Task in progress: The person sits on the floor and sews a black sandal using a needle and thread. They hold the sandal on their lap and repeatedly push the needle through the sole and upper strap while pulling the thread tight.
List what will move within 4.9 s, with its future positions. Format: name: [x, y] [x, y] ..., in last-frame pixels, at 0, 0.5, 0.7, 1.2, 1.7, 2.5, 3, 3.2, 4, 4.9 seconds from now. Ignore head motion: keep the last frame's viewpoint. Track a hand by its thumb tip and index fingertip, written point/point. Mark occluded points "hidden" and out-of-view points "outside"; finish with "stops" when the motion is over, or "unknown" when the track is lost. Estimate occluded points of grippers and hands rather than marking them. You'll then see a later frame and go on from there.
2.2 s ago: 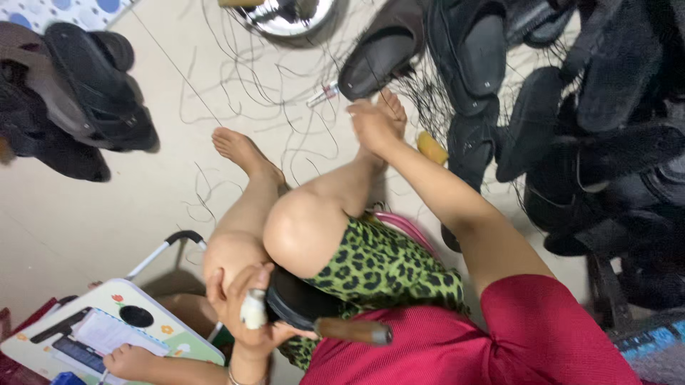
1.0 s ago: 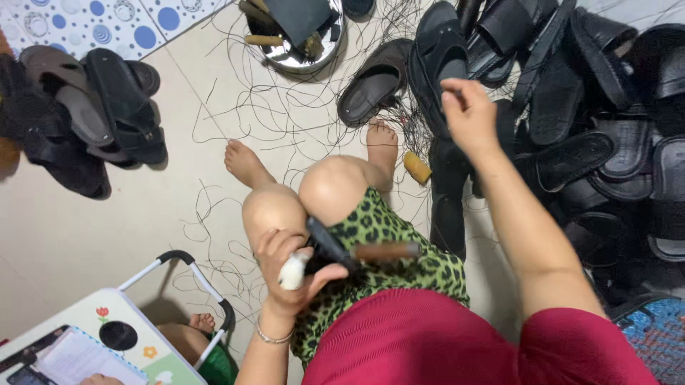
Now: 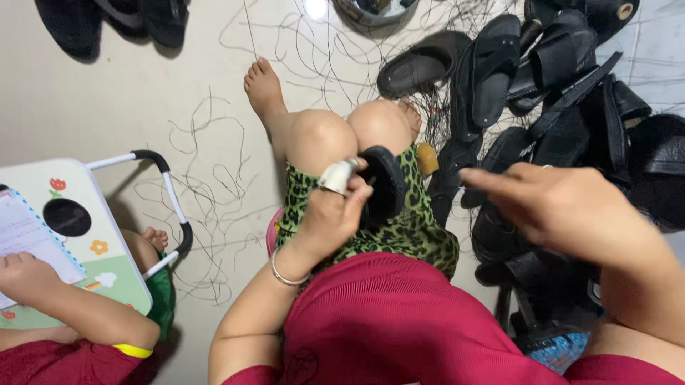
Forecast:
black sandal: [382, 186] [373, 186] [373, 186] [373, 186] [373, 186] [373, 186] [373, 186] [373, 186] [373, 186] [367, 184]
wooden-handled sewing awl: [484, 188] [428, 225] hidden hidden hidden hidden hidden hidden hidden [407, 187]
yellow wax block: [427, 158] [427, 158] [427, 158] [427, 158] [427, 158] [425, 149] [441, 162] [425, 149] stops
black sewing thread: [428, 187] [387, 216] [372, 210] [376, 168] [380, 126] hidden hidden hidden hidden hidden
left hand: [371, 189]/[365, 171] [356, 191]/[348, 206] [376, 227]/[377, 208] [306, 168]/[323, 140] [238, 122]/[267, 125] [305, 189]/[316, 206] [300, 191]/[308, 206] [301, 192]/[308, 207] [290, 196]/[308, 214] [382, 209]/[362, 147]
right hand: [505, 202]/[480, 182] [430, 223]/[404, 224] [377, 212]/[372, 212] [405, 203]/[403, 164] [429, 145]/[421, 180] [420, 162]/[433, 150] [437, 167]/[444, 166] [435, 177]/[436, 168] [444, 153]/[440, 149] [418, 192]/[392, 186]

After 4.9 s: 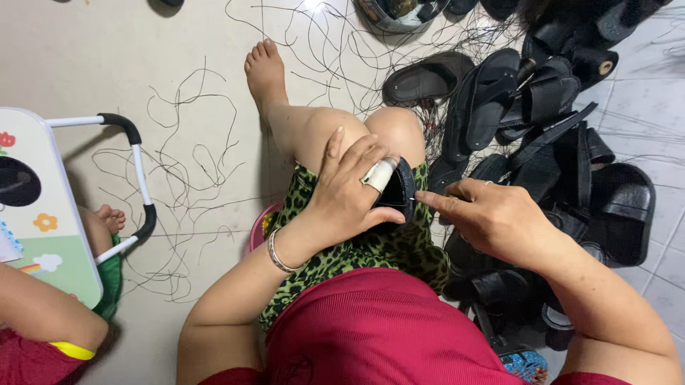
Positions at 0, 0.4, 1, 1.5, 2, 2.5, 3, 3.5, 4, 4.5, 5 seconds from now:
black sandal: [396, 195] [402, 189] [400, 185] [401, 203] [393, 208] [391, 210] [391, 210] [391, 210] [391, 210] [394, 222] [412, 222]
wooden-handled sewing awl: [433, 203] [437, 198] [432, 197] [485, 207] [458, 221] hidden hidden hidden hidden hidden hidden
black sewing thread: hidden hidden hidden [438, 213] [422, 210] [394, 215] [462, 186] [409, 159] [401, 186] [394, 210] [387, 232]
left hand: [406, 223]/[396, 156] [411, 216]/[401, 155] [413, 237]/[416, 222] [412, 190]/[394, 188] [392, 196]/[386, 177] [402, 225]/[396, 200] [355, 245]/[358, 251] [216, 113]/[256, 123] [291, 197]/[294, 204] [260, 172]/[235, 193] [369, 240]/[337, 245]
right hand: [446, 210]/[422, 200] [456, 213]/[424, 197] [430, 202]/[426, 189] [466, 217]/[454, 197] [429, 217]/[428, 220] [401, 223]/[389, 216] [556, 137]/[562, 122] [445, 187]/[432, 218] [463, 209]/[462, 190] [401, 203]/[398, 160] [425, 219]/[440, 197]

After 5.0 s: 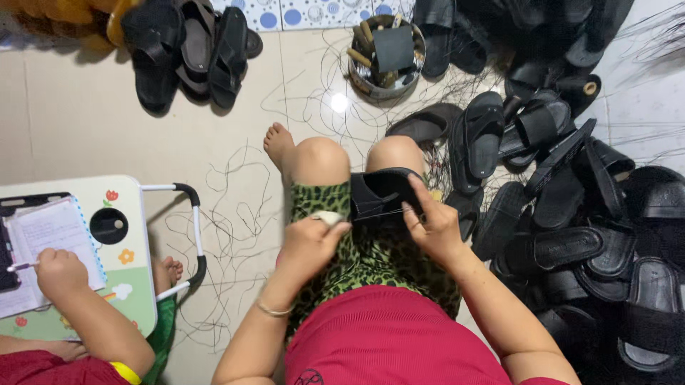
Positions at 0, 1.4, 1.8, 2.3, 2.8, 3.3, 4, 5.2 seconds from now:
black sandal: [383, 197] [401, 193] [382, 185] [382, 185] [385, 185] [388, 187] [378, 196] [378, 196]
wooden-handled sewing awl: hidden [427, 200] [403, 197] [405, 197] [406, 198] [461, 201] [437, 223] hidden
black sewing thread: [372, 217] hidden hidden hidden hidden [425, 201] [413, 216] [371, 138]
left hand: [356, 225]/[333, 235] [411, 219]/[402, 164] [396, 210]/[391, 206] [388, 211]/[381, 218] [381, 202]/[383, 192] [391, 201]/[391, 194] [360, 180]/[357, 194] [269, 162]/[301, 162]
right hand: [406, 205]/[408, 178] [440, 209]/[416, 199] [411, 198]/[410, 196] [411, 196]/[401, 183] [412, 202]/[400, 181] [480, 219]/[454, 185] [426, 225]/[416, 235] [439, 166]/[438, 200]

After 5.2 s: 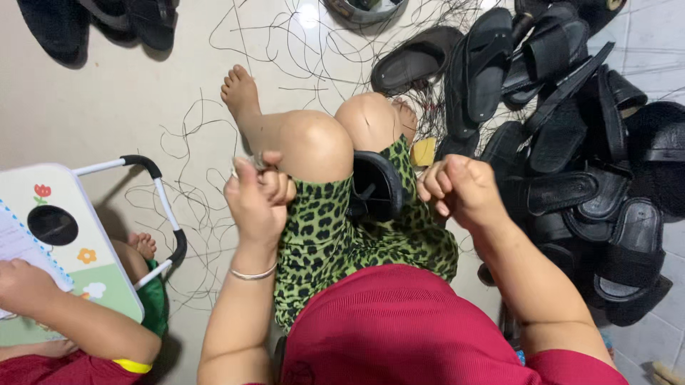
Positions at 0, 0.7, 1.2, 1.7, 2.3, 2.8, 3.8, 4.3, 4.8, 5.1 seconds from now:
black sandal: [375, 187] [375, 187] [401, 183] [383, 180] [387, 185] [379, 186] stops
wooden-handled sewing awl: hidden [425, 198] [435, 193] [415, 190] [502, 206] [437, 227] [446, 217] [451, 213] [455, 251] [470, 222]
black sewing thread: [366, 120] [318, 198] hidden hidden [431, 202] [389, 224] [368, 194] [380, 192] [451, 235] [476, 205]
left hand: [235, 158]/[277, 153] [239, 172]/[209, 158] [413, 206]/[394, 155] [405, 244]/[409, 218] [369, 183]/[372, 163] [355, 216]/[363, 197] [169, 149]/[196, 138] [233, 148]/[214, 135] [389, 230]/[354, 246] [365, 207]/[370, 183]
right hand: [455, 156]/[451, 194] [443, 214]/[416, 193] [456, 210]/[419, 189] [422, 197]/[417, 179] [507, 222]/[488, 176] [427, 227]/[403, 223] [452, 196]/[440, 223] [422, 215]/[416, 214] [428, 258]/[432, 265] [452, 217]/[447, 228]

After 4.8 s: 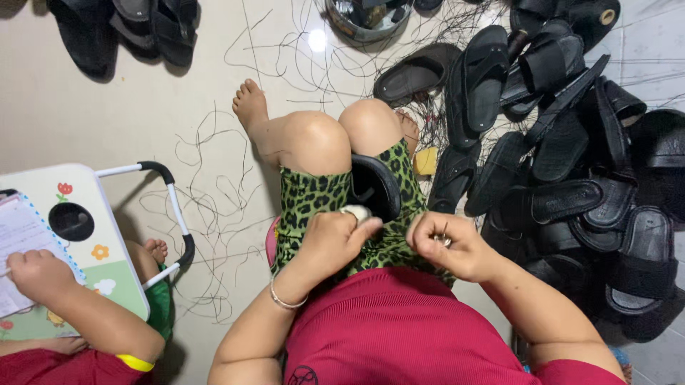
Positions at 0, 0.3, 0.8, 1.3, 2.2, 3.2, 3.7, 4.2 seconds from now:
black sandal: [375, 188] [375, 188] [375, 188] [375, 188] [388, 174] [382, 178] [369, 174] [369, 174]
wooden-handled sewing awl: [443, 240] [457, 210] [455, 192] [416, 186] [410, 184] hidden hidden [418, 203]
black sewing thread: [441, 227] [463, 194] [458, 175] [355, 199] hidden hidden hidden hidden
left hand: [381, 223]/[348, 240] [357, 197]/[363, 176] [404, 200]/[397, 181] [224, 160]/[205, 154] [405, 197]/[381, 150] [384, 180]/[380, 187] [342, 191]/[356, 177] [275, 163]/[312, 142]
right hand: [417, 245]/[421, 254] [439, 205]/[435, 217] [418, 192]/[425, 201] [426, 195]/[410, 181] [412, 193]/[418, 179] [432, 200]/[439, 220] [495, 121]/[480, 144] [408, 205]/[405, 203]

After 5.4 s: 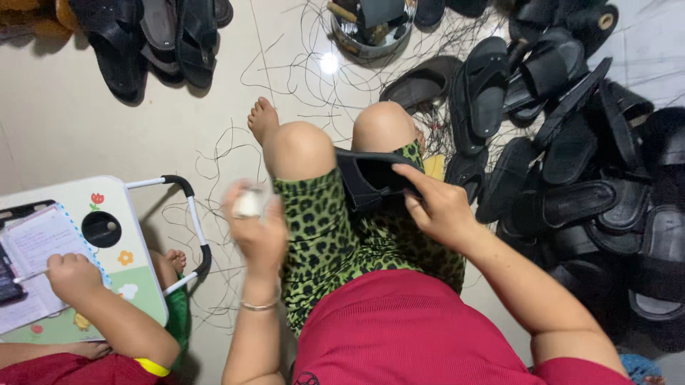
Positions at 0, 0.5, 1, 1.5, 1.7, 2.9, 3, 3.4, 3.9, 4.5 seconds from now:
black sandal: [375, 180] [372, 171] [382, 169] [388, 163] [387, 160] [385, 161] [380, 157] [371, 157] stops
wooden-handled sewing awl: hidden hidden [424, 187] [439, 181] [430, 178] [471, 177] [465, 174] [444, 195] [446, 188] [448, 178]
black sewing thread: hidden hidden hidden hidden hidden [427, 179] [423, 183] [407, 199] [384, 190] [366, 170]
left hand: [276, 193]/[243, 187] [325, 205]/[317, 210] [398, 201]/[383, 148] [410, 196]/[398, 151] [409, 194]/[398, 150] [381, 174]/[380, 170] [399, 190]/[391, 149] [368, 180]/[366, 161] [362, 211]/[355, 225] [240, 143]/[268, 140]
right hand: [405, 192]/[393, 165] [406, 199]/[415, 154] [436, 197]/[414, 183] [458, 194]/[422, 181] [443, 186]/[422, 180] [480, 189]/[462, 154] [451, 185]/[439, 170] [428, 201]/[417, 211] [540, 105]/[541, 91] [430, 182]/[426, 201]

